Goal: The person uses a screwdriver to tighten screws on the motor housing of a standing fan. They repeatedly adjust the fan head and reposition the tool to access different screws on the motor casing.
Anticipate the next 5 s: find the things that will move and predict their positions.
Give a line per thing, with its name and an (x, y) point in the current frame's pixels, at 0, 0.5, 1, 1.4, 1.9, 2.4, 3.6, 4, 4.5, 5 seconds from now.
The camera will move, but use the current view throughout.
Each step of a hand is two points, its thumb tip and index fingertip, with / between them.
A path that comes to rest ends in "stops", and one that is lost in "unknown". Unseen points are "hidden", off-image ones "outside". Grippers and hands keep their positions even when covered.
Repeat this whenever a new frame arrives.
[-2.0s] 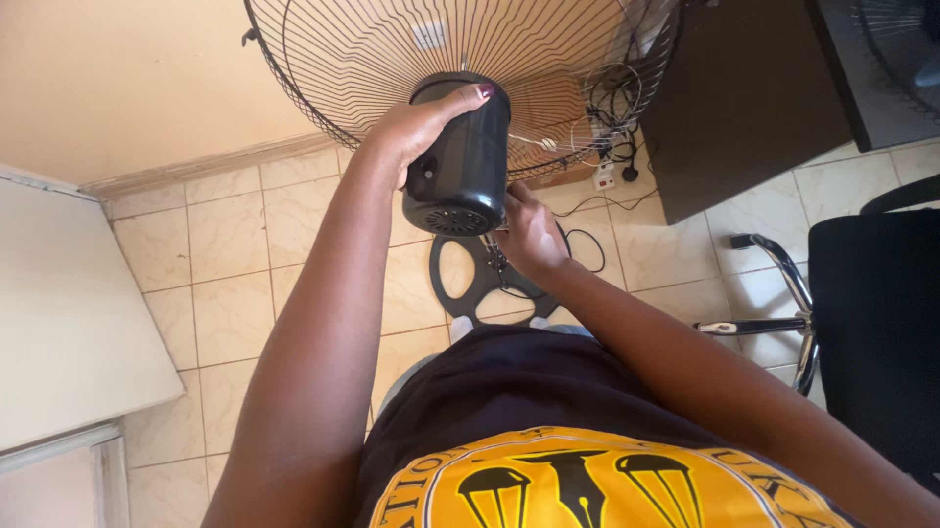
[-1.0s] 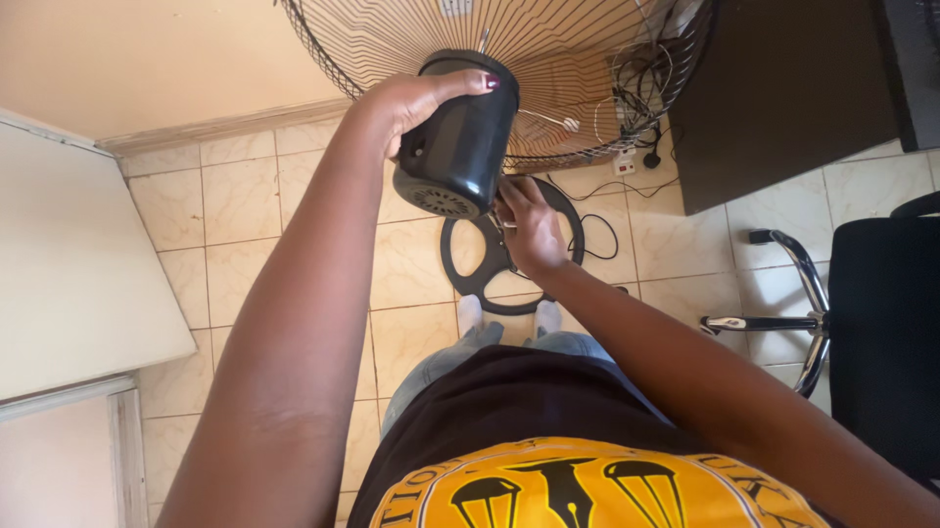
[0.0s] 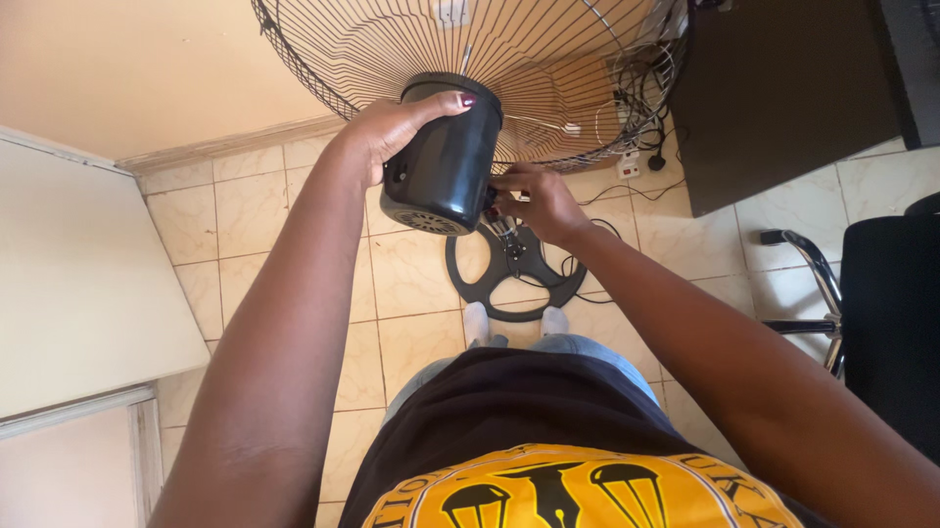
right hand: (501, 209)/(489, 181) (494, 209)/(484, 180) (497, 217)/(483, 187) (490, 192)/(480, 186) (494, 187)/(479, 181) (490, 181)/(484, 179) (483, 217)/(484, 194) (484, 216)/(484, 195) (490, 203)/(485, 197) (491, 203)/(489, 198)

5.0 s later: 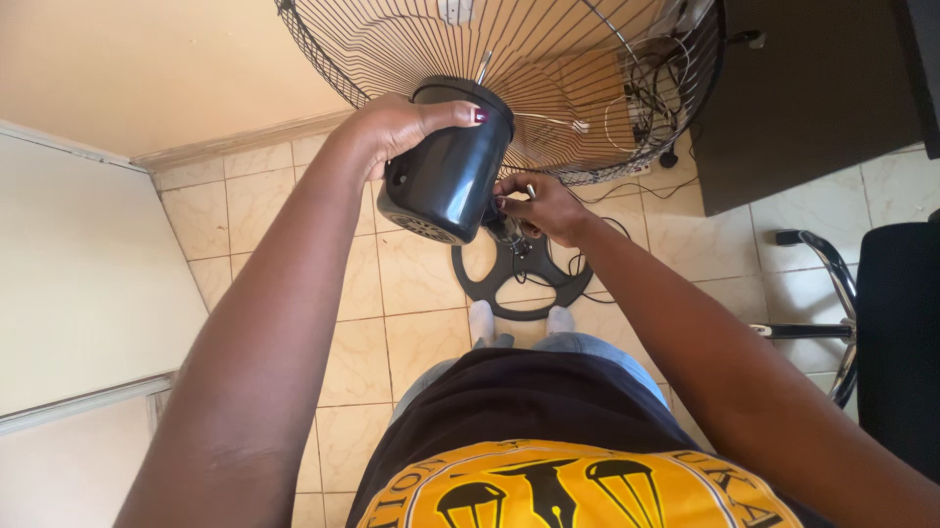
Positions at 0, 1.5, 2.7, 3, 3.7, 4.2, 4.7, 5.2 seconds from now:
black standing fan: (446, 160) (448, 171) (454, 180) (454, 184) (453, 174) stops
small metal screwdriver: (526, 192) (513, 219) (517, 216) (514, 224) stops
left hand: (474, 118)/(450, 135) (477, 129)/(447, 148) (482, 134)/(459, 152) (480, 142)/(457, 161) (478, 129)/(454, 148) (476, 128)/(459, 153) (475, 123)/(460, 151) (474, 120)/(461, 149)
right hand: (498, 204)/(496, 198) (487, 244)/(494, 190) (492, 245)/(500, 200) (492, 247)/(501, 204) (492, 235)/(495, 192) (490, 240)/(495, 193) stops

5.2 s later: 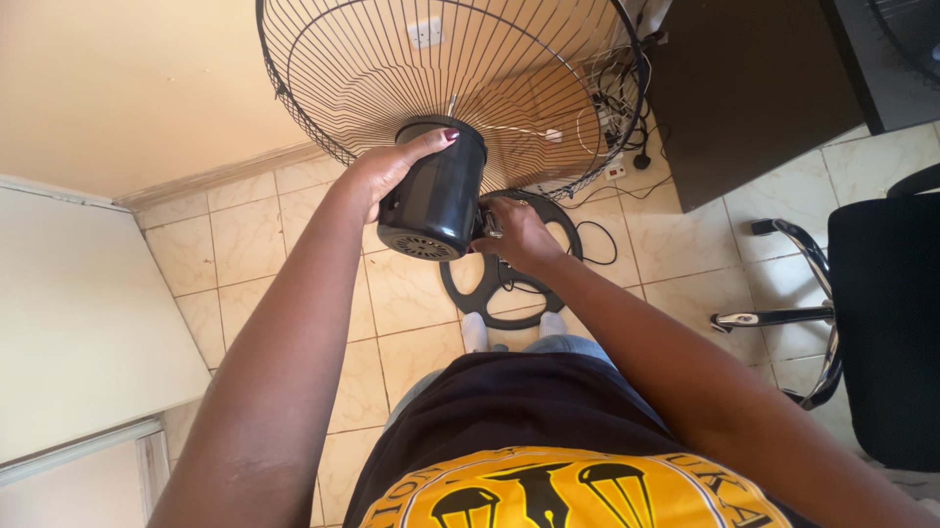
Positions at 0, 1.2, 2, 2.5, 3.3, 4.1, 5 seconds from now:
black standing fan: (432, 188) (429, 182) (423, 178) stops
small metal screwdriver: (492, 232) (565, 262) (568, 267) (569, 269) (602, 236) (648, 227) (646, 252)
left hand: (450, 134)/(441, 162) (443, 119)/(426, 150) (448, 131)/(422, 160) (409, 100)/(328, 121) (360, 155)/(215, 126) (436, 208)/(327, 161) (585, 298)/(597, 279)
right hand: (474, 248)/(477, 204) (545, 267)/(549, 249) (546, 280)/(553, 260) (553, 279)/(553, 259) (594, 209)/(602, 170) (640, 205)/(649, 171) (636, 261)/(635, 245)

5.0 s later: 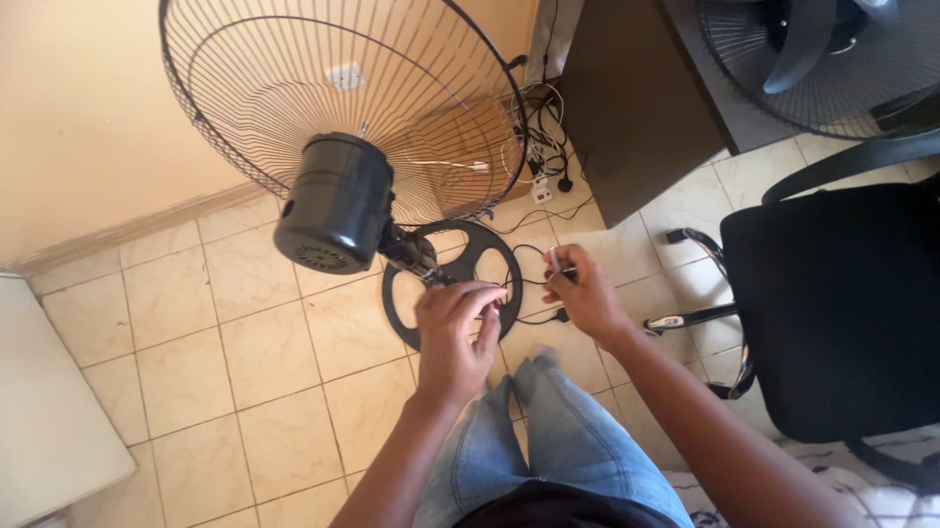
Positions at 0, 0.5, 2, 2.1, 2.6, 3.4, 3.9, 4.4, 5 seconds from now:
small metal screwdriver: (555, 264) (612, 254) (521, 185) (515, 187) (496, 198) (487, 200) (486, 200) (491, 189) (536, 155)
small metal screw: hidden hidden hidden hidden hidden hidden hidden (467, 200) (515, 140)
left hand: (493, 311)/(500, 291) (601, 272)/(579, 250) (479, 196)/(477, 198) (471, 202)/(470, 203) (461, 210)/(460, 210) (455, 217)/(457, 222) (459, 213)/(457, 215) (465, 197)/(465, 199) (512, 144)/(513, 143)
right hand: (547, 274)/(545, 260) (612, 261)/(600, 255) (520, 185)/(516, 187) (515, 187)/(511, 189) (495, 197)/(493, 199) (486, 200)/(485, 202) (485, 201)/(484, 202) (491, 188)/(488, 189) (536, 153)/(539, 151)

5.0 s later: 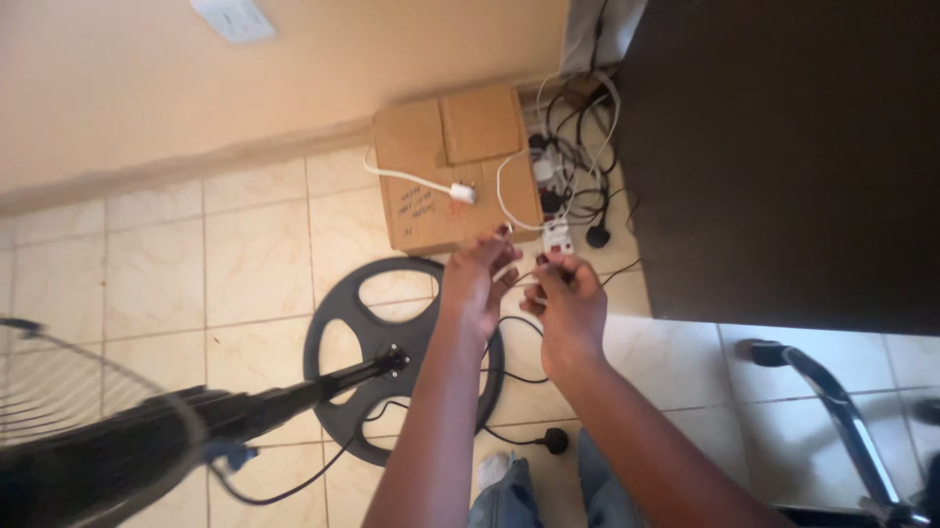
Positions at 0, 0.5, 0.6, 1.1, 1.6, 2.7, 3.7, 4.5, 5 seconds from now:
black standing fan: (66, 477) (66, 477) (66, 477) (66, 477) (66, 477) (66, 477) (66, 477) (87, 233) (96, 252)
small metal screwdriver: (540, 270) outside outside hidden hidden hidden hidden outside outside
small metal screw: (507, 229) (445, 503) outside hidden hidden hidden hidden hidden hidden
left hand: (499, 239)/(503, 233) (421, 525)/(439, 501) outside unknown
right hand: (540, 269)/(549, 263) outside/(506, 518) outside unknown

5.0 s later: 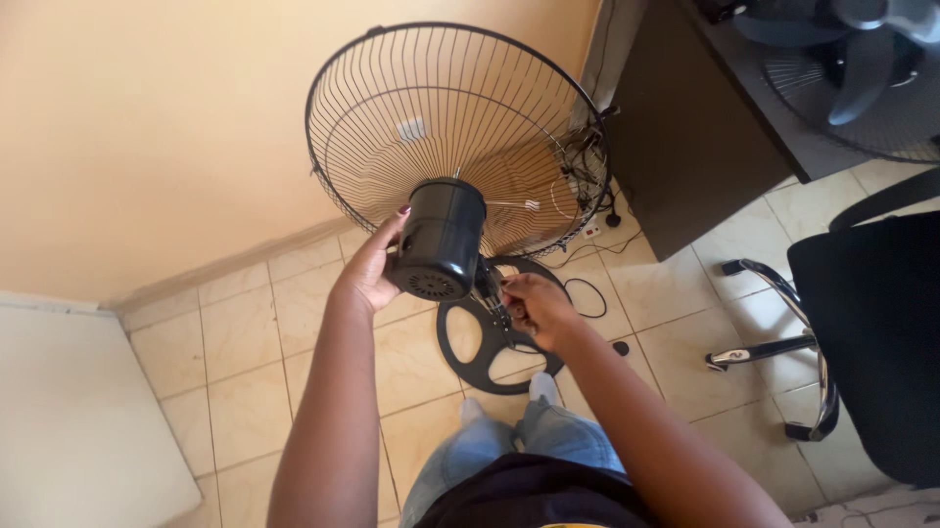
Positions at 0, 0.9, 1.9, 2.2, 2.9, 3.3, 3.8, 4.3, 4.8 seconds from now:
small metal screwdriver: (507, 290) (481, 302) (488, 301) (487, 302) (489, 315) stops
left hand: (398, 208)/(418, 228) (391, 210)/(436, 228) (389, 209)/(442, 214) (389, 212)/(438, 215) (393, 223)/(437, 223) (395, 226)/(441, 224) (402, 218)/(428, 212) (401, 224)/(443, 226) (436, 228)/(465, 228)
right hand: (507, 285)/(506, 286) (482, 293)/(484, 296) stops

